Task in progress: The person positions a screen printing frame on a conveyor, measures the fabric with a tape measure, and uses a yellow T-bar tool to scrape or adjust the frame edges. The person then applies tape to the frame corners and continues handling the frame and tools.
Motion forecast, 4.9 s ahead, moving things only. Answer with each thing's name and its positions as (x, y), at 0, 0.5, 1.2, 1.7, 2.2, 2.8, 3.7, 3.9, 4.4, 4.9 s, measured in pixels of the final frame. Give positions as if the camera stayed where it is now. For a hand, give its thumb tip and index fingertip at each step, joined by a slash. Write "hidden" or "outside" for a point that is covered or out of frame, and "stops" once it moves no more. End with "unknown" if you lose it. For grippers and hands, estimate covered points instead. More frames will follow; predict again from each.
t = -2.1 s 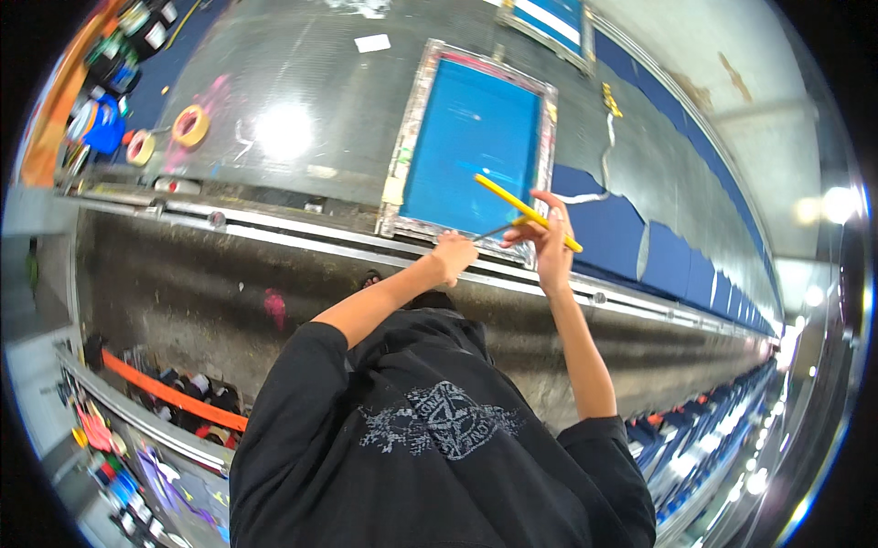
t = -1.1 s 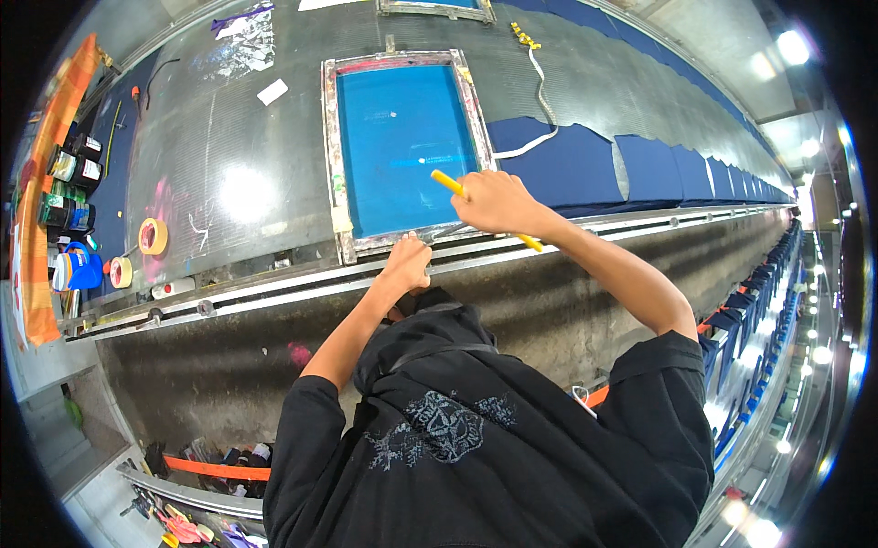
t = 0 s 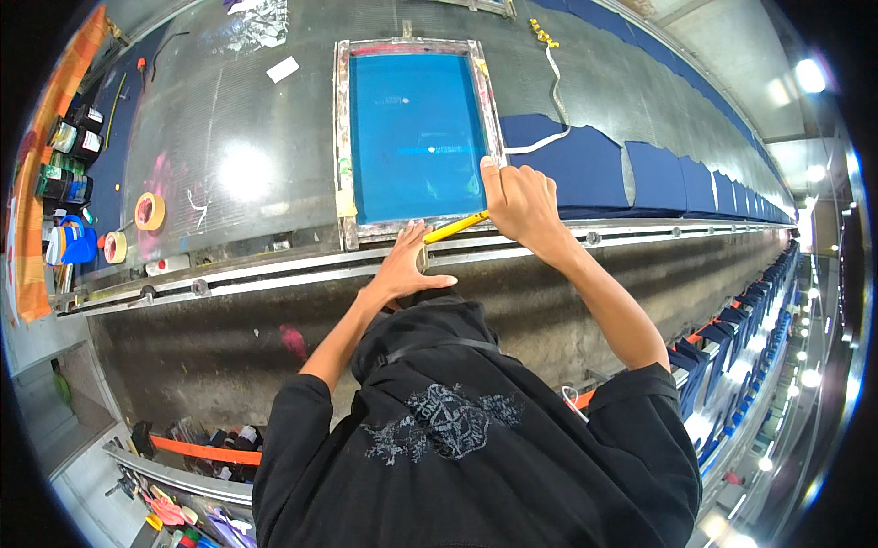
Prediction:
yellow T-handle socket wrench: (464, 223) (449, 235) (461, 251) (472, 222) (444, 210) (434, 217) (426, 213) (433, 216) (437, 230) (431, 209)
left hand: (444, 275)/(425, 229) (383, 191)/(426, 170) (562, 159)/(536, 186) (429, 104)/(466, 118) (406, 277)/(382, 227) (398, 272)/(382, 227) (390, 267)/(367, 220) (408, 285)/(354, 223) (375, 222)/(343, 187) (406, 108)/(392, 105)
right hand: (484, 161)/(500, 202) (451, 254)/(445, 227) (467, 202)/(451, 229) (469, 174)/(474, 218) (410, 191)/(456, 218) (397, 203)/(448, 225) (396, 198)/(416, 226) (416, 181)/(418, 161) (432, 200)/(468, 204) (410, 236)/(437, 210)

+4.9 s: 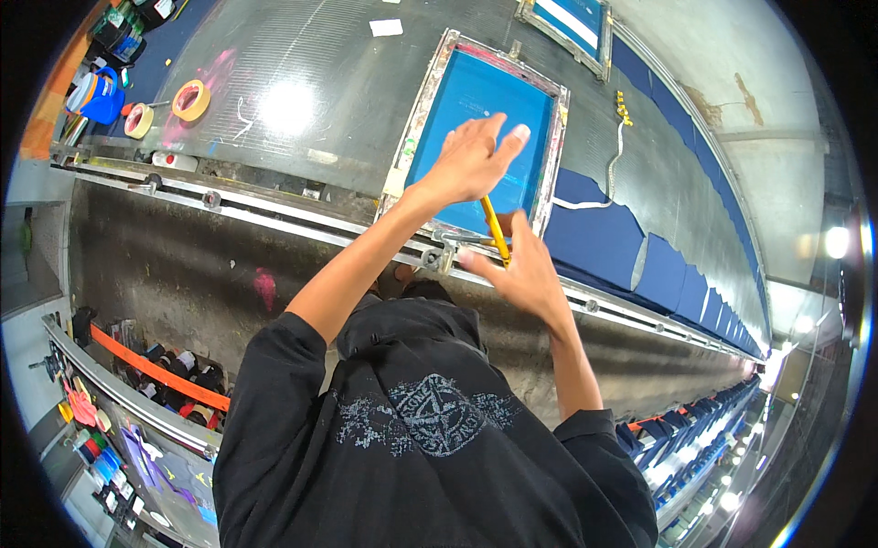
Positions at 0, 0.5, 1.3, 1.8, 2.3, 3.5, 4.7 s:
yellow T-handle socket wrench: (494, 230) (519, 230) (473, 267) (483, 254) (490, 250) (489, 227) (490, 248)
left hand: (517, 133)/(495, 120) (505, 229)/(474, 162) (559, 172)/(528, 139) (471, 263)/(444, 184) (542, 137)/(511, 114) (454, 137)/(475, 120) (473, 220)/(468, 173)
right hand: (470, 247)/(497, 233) (508, 218)/(540, 183) (462, 246)/(466, 245) (491, 221)/(520, 228) (497, 239)/(502, 226) (499, 229)/(512, 254) (484, 220)/(517, 178)

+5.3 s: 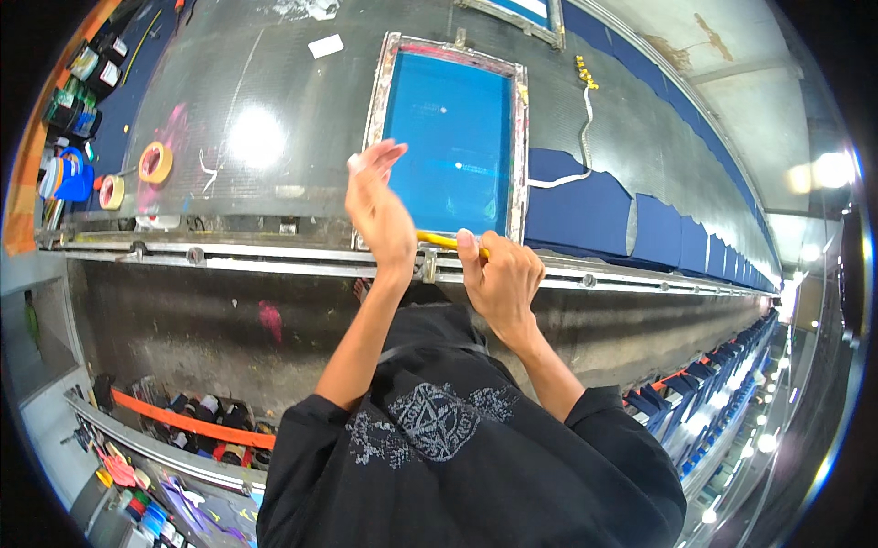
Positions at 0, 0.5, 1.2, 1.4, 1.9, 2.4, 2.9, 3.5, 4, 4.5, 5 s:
yellow T-handle socket wrench: (442, 241) (461, 235) (474, 267) (461, 267) (463, 247) (513, 251) (497, 246) (496, 264) (498, 249) (482, 262) (484, 264)
left hand: (358, 166)/(391, 148) (398, 148)/(438, 157) (479, 122)/(483, 170) (496, 137)/(484, 181) (475, 110)/(509, 163) (353, 232)/(370, 234) (352, 219)/(375, 218) (461, 146)/(486, 156) (562, 140)/(550, 173) (612, 228)/(570, 226) (558, 164)/(569, 172)
right hand: (459, 235)/(485, 258) (454, 258)/(456, 255) (456, 231)/(456, 252) (443, 230)/(444, 262) (451, 207)/(458, 256) (498, 222)/(520, 260) (478, 243)/(509, 272) (476, 247)/(478, 283) (474, 237)/(480, 272) (502, 223)/(486, 251) (481, 244)/(501, 218)

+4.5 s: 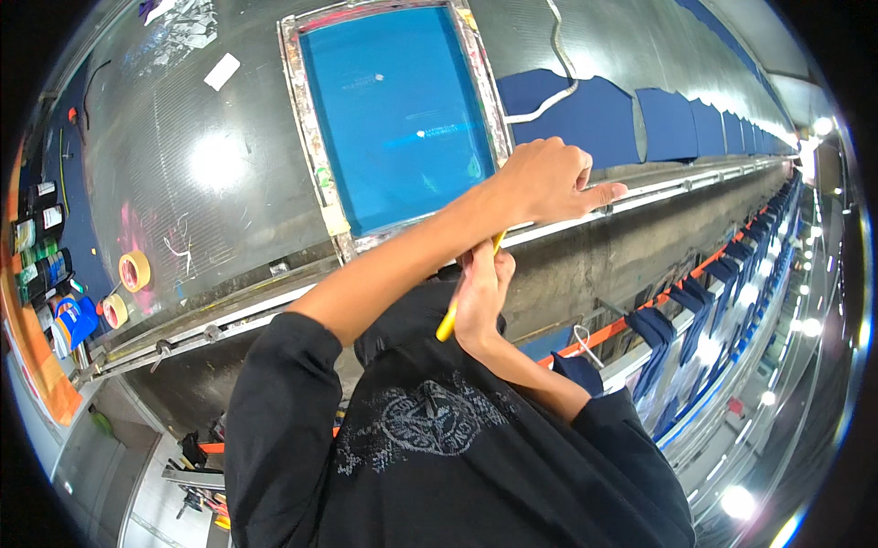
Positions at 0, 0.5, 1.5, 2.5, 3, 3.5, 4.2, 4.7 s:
yellow T-handle socket wrench: (472, 278) (475, 280) (493, 300) (469, 276) (470, 265) (476, 235) (442, 254) (429, 277)
left hand: (621, 199)/(570, 193) (533, 153)/(552, 145) (399, 382)/(399, 341) (322, 317)/(354, 294) (333, 210)/(367, 208) (356, 184)/(390, 142) (367, 275)/(331, 254) (343, 298)/(308, 288)
right hand: (482, 228)/(473, 266) (465, 259)/(483, 209) (511, 317)/(507, 279) (471, 346)/(531, 306) (453, 342)/(520, 322) (456, 293)/(514, 300) (457, 262)/(455, 246) (459, 280)/(444, 268)

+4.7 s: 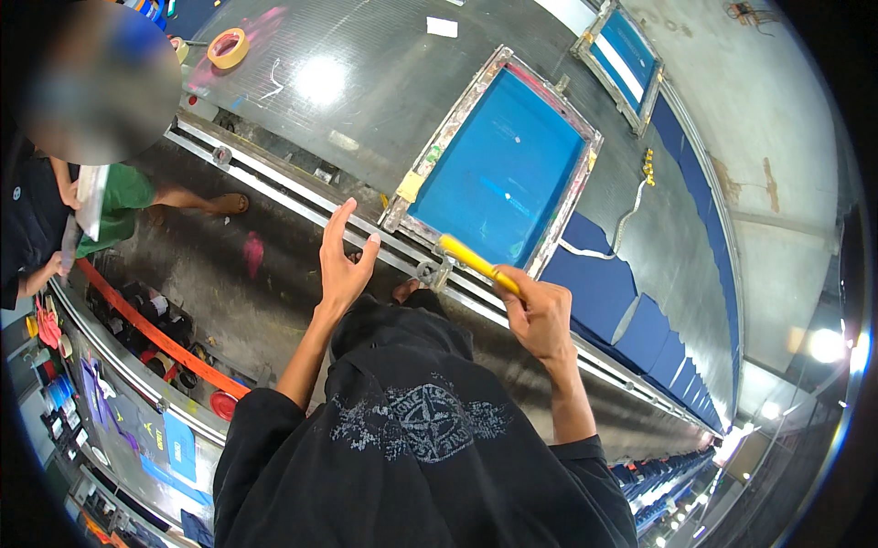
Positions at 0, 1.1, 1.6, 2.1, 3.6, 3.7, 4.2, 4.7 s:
yellow T-handle socket wrench: (480, 269) (486, 277) (466, 276) (474, 272) (536, 352) (542, 333) (418, 234) (364, 212)
wooden squeegee: (92, 199) (92, 199) (92, 199) (92, 199) (546, 171) (545, 148) (153, 92) hidden
left hand: (372, 238)/(356, 204) (501, 166)/(519, 204) (510, 175)/(486, 223) (485, 138)/(510, 195) (489, 190)/(505, 130) (491, 191)/(482, 125) (155, 111)/(171, 111) unknown
right hand: (499, 288)/(498, 270) (465, 280)/(471, 295) (443, 271)/(454, 304) (486, 276)/(485, 279) (554, 328)/(542, 334) (560, 311)/(546, 317) (439, 206)/(422, 218) (386, 179)/(366, 194)

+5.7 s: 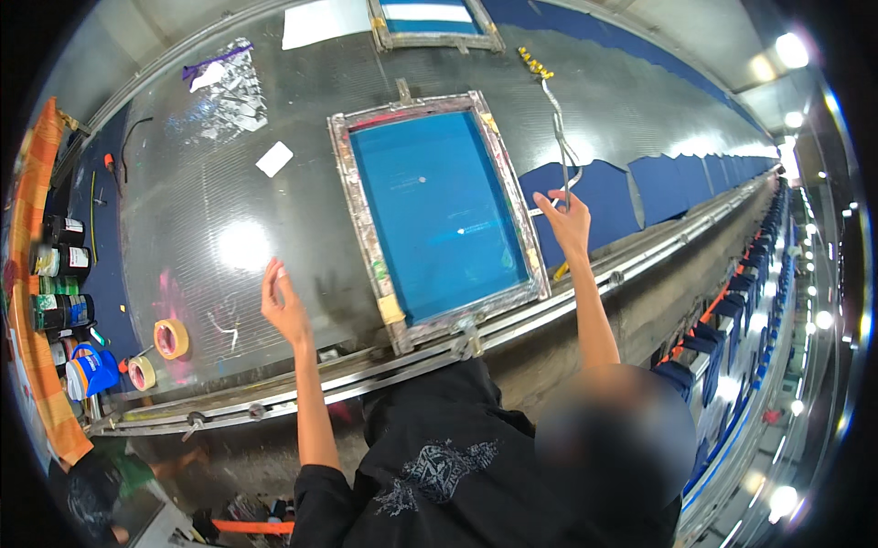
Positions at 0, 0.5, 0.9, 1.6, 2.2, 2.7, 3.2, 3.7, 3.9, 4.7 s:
yellow T-handle socket wrench: (567, 212) (525, 181) (522, 185) (550, 191) (507, 282) (226, 464) (143, 444) (138, 408) (125, 412) (146, 433)
left hand: (282, 271)/(278, 262) (371, 233)/(338, 223) (369, 233)/(336, 223) (365, 269)/(341, 258) (495, 301)/(492, 299) (232, 390)/(249, 394) (158, 423)/(163, 427) (149, 412)/(145, 413) (129, 403)/(121, 412) (355, 340)/(359, 336)
right hand: (536, 196)/(552, 198) (499, 180)/(516, 172) (500, 179)/(515, 172) (525, 198)/(534, 192) (495, 270)/(476, 263) (445, 294)/(449, 277) (376, 358)/(382, 340) (399, 384)/(415, 367) (393, 388)/(409, 372) (484, 347)/(488, 342)

